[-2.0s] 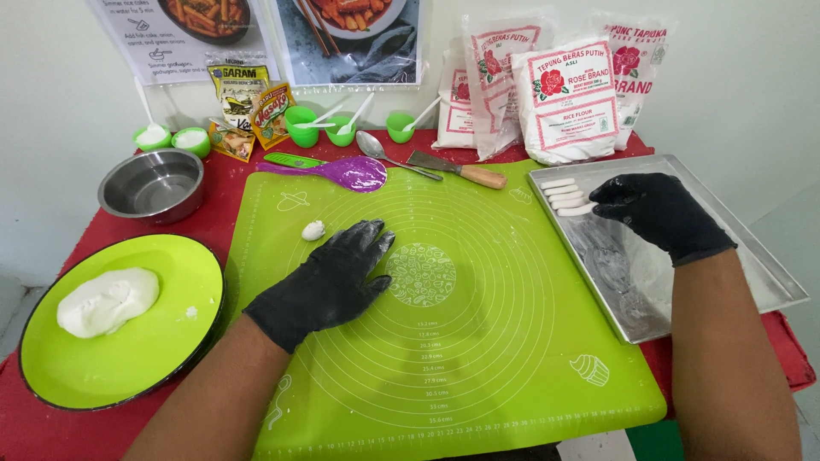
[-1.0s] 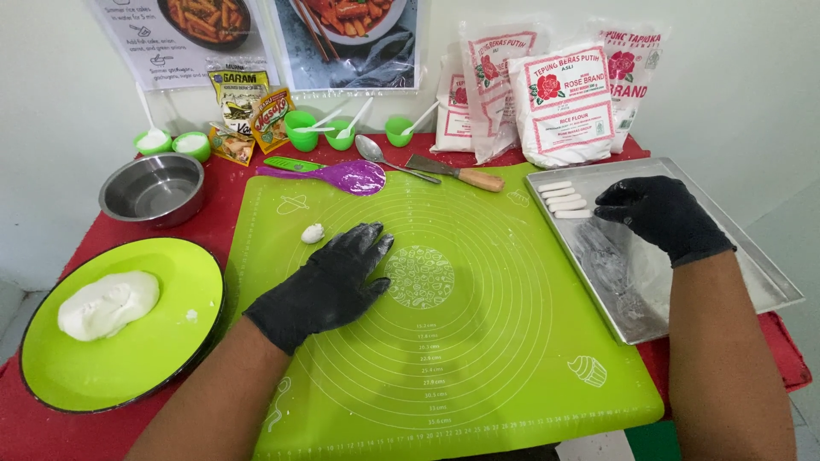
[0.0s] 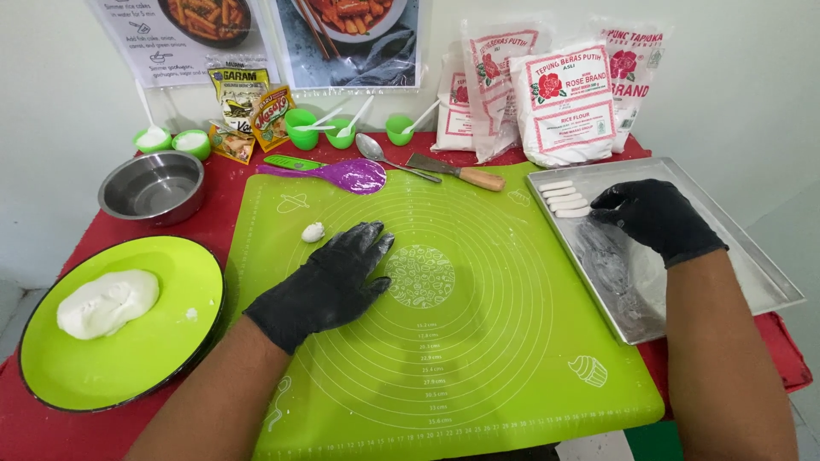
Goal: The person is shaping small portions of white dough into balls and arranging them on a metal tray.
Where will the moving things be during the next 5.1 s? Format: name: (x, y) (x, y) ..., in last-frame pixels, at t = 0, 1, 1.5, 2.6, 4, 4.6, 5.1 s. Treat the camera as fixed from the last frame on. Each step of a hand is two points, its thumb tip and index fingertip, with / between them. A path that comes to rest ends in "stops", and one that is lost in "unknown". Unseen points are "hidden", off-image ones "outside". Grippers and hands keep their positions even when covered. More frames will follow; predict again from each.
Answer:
right hand: (593, 216)/(596, 206) (591, 216)/(595, 203) (584, 204)/(603, 211) (592, 216)/(590, 203) (671, 140)/(675, 189) (642, 153)/(676, 194) (639, 155)/(665, 200)

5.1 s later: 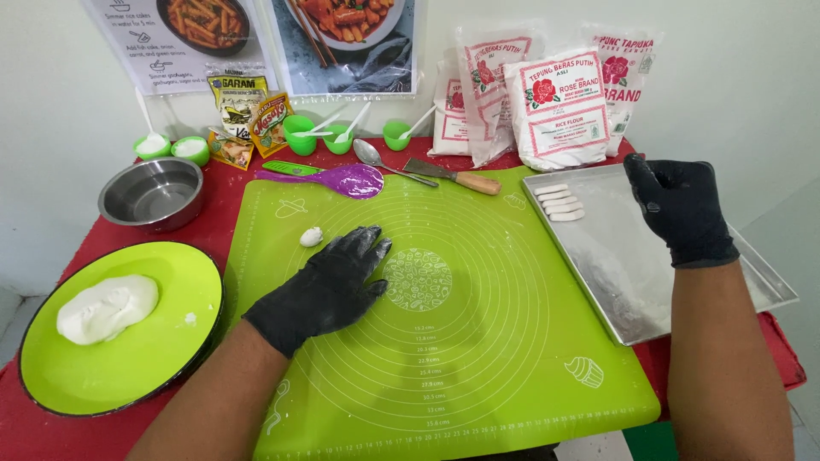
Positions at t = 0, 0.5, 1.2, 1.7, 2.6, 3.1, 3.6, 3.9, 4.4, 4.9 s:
small white dough lump: (311, 237) (311, 237) hidden hidden (378, 260) (374, 275) (375, 312) (380, 313) (382, 302) (378, 301)
left hand: (384, 284)/(387, 241) (385, 286)/(386, 242) (332, 207)/(333, 168) (303, 185)/(307, 149) (366, 231)/(358, 211) (347, 254)/(360, 249) (354, 262)/(361, 245) (360, 264)/(363, 242) stops
right hand: (632, 159)/(658, 203) (581, 206)/(580, 173) (377, 293)/(356, 262) (336, 264)/(321, 244) (386, 275)/(367, 247) (374, 281)/(366, 270) (368, 312)/(364, 299) (373, 333)/(367, 306) (377, 312)/(367, 292) (380, 316)/(361, 295)

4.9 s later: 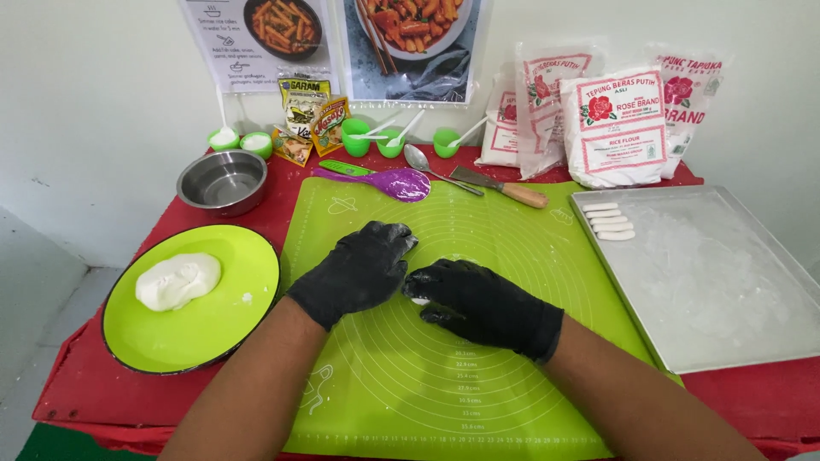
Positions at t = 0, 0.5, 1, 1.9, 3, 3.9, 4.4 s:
small white dough lump: (420, 300) (438, 270) (423, 310) (427, 303) (445, 257) (450, 262) (459, 292)
right hand: (422, 314)/(405, 292) (435, 276)/(427, 258) (416, 319)/(412, 307) (417, 317)/(414, 300) (442, 266)/(438, 253) (447, 265)/(446, 254) (451, 303)/(458, 291)

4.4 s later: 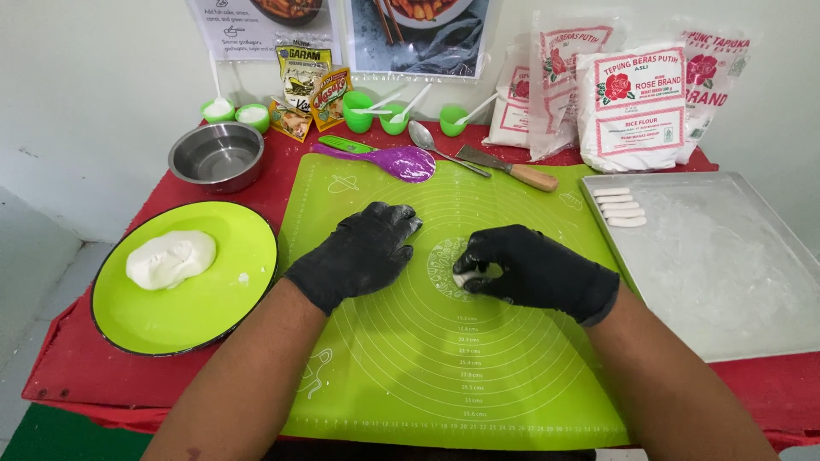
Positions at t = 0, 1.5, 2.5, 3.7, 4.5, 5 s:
small white dough lump: (466, 277) (477, 223) (465, 239) (454, 234) (454, 233) (456, 220)
left hand: (413, 248)/(418, 223) (414, 250)/(417, 226) (413, 249)/(418, 223) (457, 240)/(458, 219) (451, 237)/(446, 226) (451, 230)/(447, 206)
right hand: (458, 288)/(466, 275) (472, 228)/(469, 210) (459, 249)/(463, 228) (446, 247)/(456, 214) (452, 243)/(447, 226) (458, 228)/(460, 206)

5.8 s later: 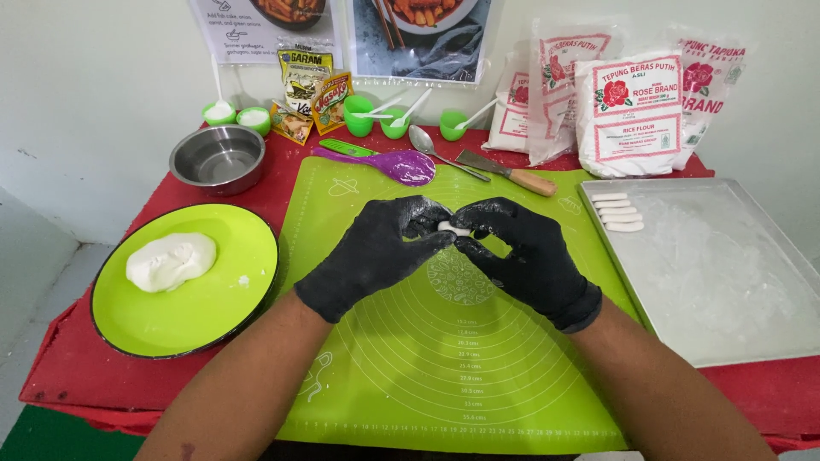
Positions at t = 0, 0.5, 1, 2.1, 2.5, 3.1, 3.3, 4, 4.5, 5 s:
left hand: (453, 236)/(448, 218) (451, 226)/(446, 214) (454, 231)/(448, 216) (451, 226)/(448, 212) (454, 234)/(447, 212) (450, 233)/(449, 216) (454, 232)/(453, 213) (452, 232)/(449, 219) (450, 232)/(446, 221) (452, 238)/(443, 235)

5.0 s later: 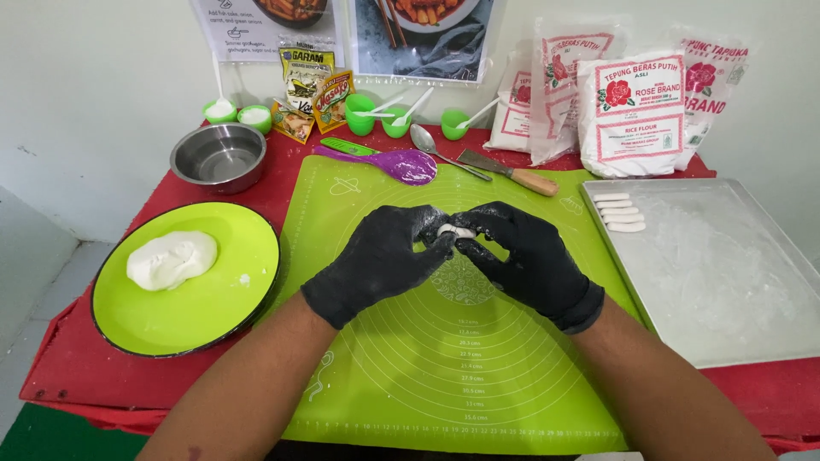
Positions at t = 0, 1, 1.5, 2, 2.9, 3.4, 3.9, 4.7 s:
small white dough lump: (456, 230) (479, 211) (476, 228) (471, 238) (441, 260) (447, 271) (457, 255) (468, 268)
tiny white dough ball: hidden (436, 209) (430, 203) (406, 201) (367, 199) stops
left hand: (454, 237)/(445, 234) (448, 215)/(448, 205) (445, 210)/(434, 209) (412, 207)/(408, 187) (421, 233)/(429, 221) (416, 240)/(426, 245) (418, 242)/(426, 245) (423, 247)/(427, 242)
right hand: (453, 237)/(453, 222) (474, 212)/(467, 194) (464, 228)/(465, 222) (460, 243)/(453, 229) (445, 259)/(434, 253) (446, 278)/(446, 269) (456, 256)/(453, 249) (466, 272)/(464, 267)

